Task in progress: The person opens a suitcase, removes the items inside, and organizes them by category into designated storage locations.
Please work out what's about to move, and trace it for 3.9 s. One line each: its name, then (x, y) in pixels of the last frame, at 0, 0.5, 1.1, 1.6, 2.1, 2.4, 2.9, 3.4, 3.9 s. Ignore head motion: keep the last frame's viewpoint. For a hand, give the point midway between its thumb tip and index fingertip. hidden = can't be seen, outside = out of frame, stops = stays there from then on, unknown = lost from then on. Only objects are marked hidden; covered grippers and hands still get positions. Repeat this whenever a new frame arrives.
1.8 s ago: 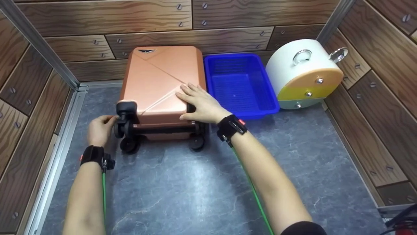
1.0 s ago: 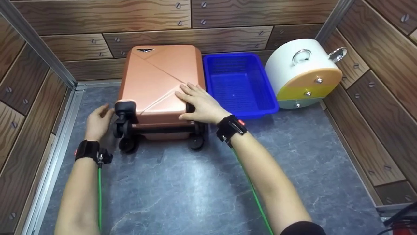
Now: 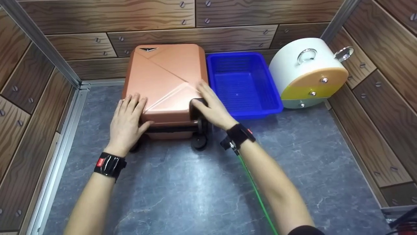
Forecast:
rose-gold hard-shell suitcase: (166, 90) (166, 90) (166, 86) (159, 82) (147, 83) (132, 87) (125, 89) (125, 95) (125, 97)
left hand: (158, 114) (159, 113) (155, 110) (154, 113) (132, 106) (115, 104) (85, 110) (77, 122) (84, 130)
right hand: (202, 97) (213, 100) (214, 89) (209, 73) (198, 109) (207, 132) stops

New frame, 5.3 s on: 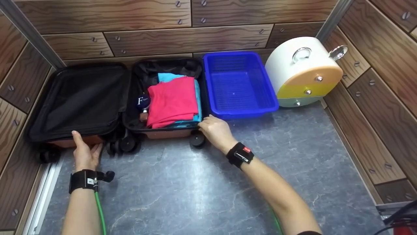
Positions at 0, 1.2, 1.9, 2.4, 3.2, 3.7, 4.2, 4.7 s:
left hand: (90, 138) (177, 125) (183, 128) (183, 127) (183, 127) (175, 117) (163, 117) (163, 116)
right hand: (206, 130) (205, 130) (206, 129) (210, 125) (224, 120) (222, 118) (204, 104) (197, 106)

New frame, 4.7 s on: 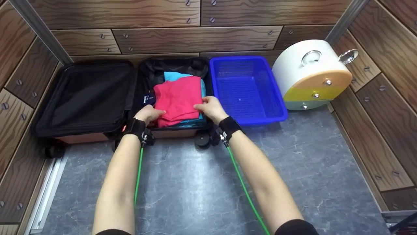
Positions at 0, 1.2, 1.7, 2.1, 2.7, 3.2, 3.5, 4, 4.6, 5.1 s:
folded red garment: (179, 101) (180, 100) (180, 100) (180, 101) (181, 102) (181, 101) (183, 99) (194, 89) (226, 88) (240, 91)
left hand: (169, 115) (170, 115) (169, 106) (172, 109) (172, 112) (175, 111) (174, 105) (186, 92) (218, 91) (234, 94)
right hand: (203, 107) (207, 103) (205, 100) (205, 102) (206, 104) (206, 104) (207, 103) (219, 94) (247, 93) (262, 96)

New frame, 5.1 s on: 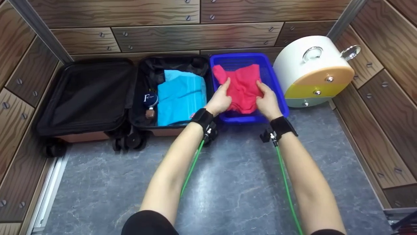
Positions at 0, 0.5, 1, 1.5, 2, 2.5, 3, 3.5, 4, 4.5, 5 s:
folded red garment: (240, 88) (245, 98) (248, 101) stops
folded teal garment: (181, 101) (181, 101) (181, 101) (181, 101) (182, 102) (181, 102) (182, 102) (183, 102) (185, 100) (193, 91) (216, 88)
left hand: (234, 92) (236, 99) (221, 92) (193, 91) (169, 107) (172, 113) (172, 116) (171, 111) (175, 101) (182, 87) (205, 87)
right hand: (263, 93) (267, 103) (254, 96) (227, 91) (210, 100) (207, 103) (203, 104) (205, 103) (209, 100) (217, 91) (240, 89)

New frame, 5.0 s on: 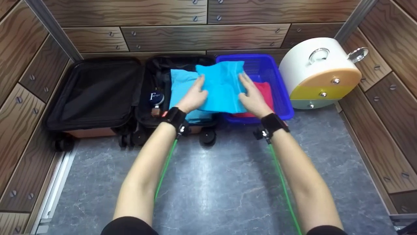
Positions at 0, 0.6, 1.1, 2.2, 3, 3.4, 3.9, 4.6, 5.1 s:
folded teal garment: (222, 87) (241, 90) (245, 96) stops
folded light blue garment: (183, 90) (183, 90) (183, 90) (183, 90) (190, 96) stops
left hand: (211, 86) (232, 94) (237, 99) (214, 92) (183, 108) (185, 114) (189, 116) (181, 101) (180, 103)
right hand: (245, 89) (262, 92) (266, 99) (245, 92) (210, 100) (211, 103) (206, 107) (207, 99) (213, 96)

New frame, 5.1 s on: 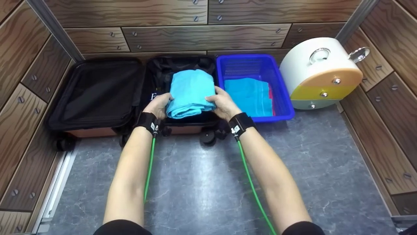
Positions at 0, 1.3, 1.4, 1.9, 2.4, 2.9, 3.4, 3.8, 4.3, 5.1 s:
folded light blue garment: (192, 93) (235, 81) (238, 83) (244, 83) (247, 86) stops
left hand: (180, 103) (219, 88) (222, 91) (231, 90) (243, 95) (255, 111) (254, 119) (240, 119) (198, 121) (183, 123)
right hand: (213, 96) (259, 85) (262, 85) (269, 87) (271, 92) (271, 98) (271, 101) (261, 108) (255, 118) (254, 111)

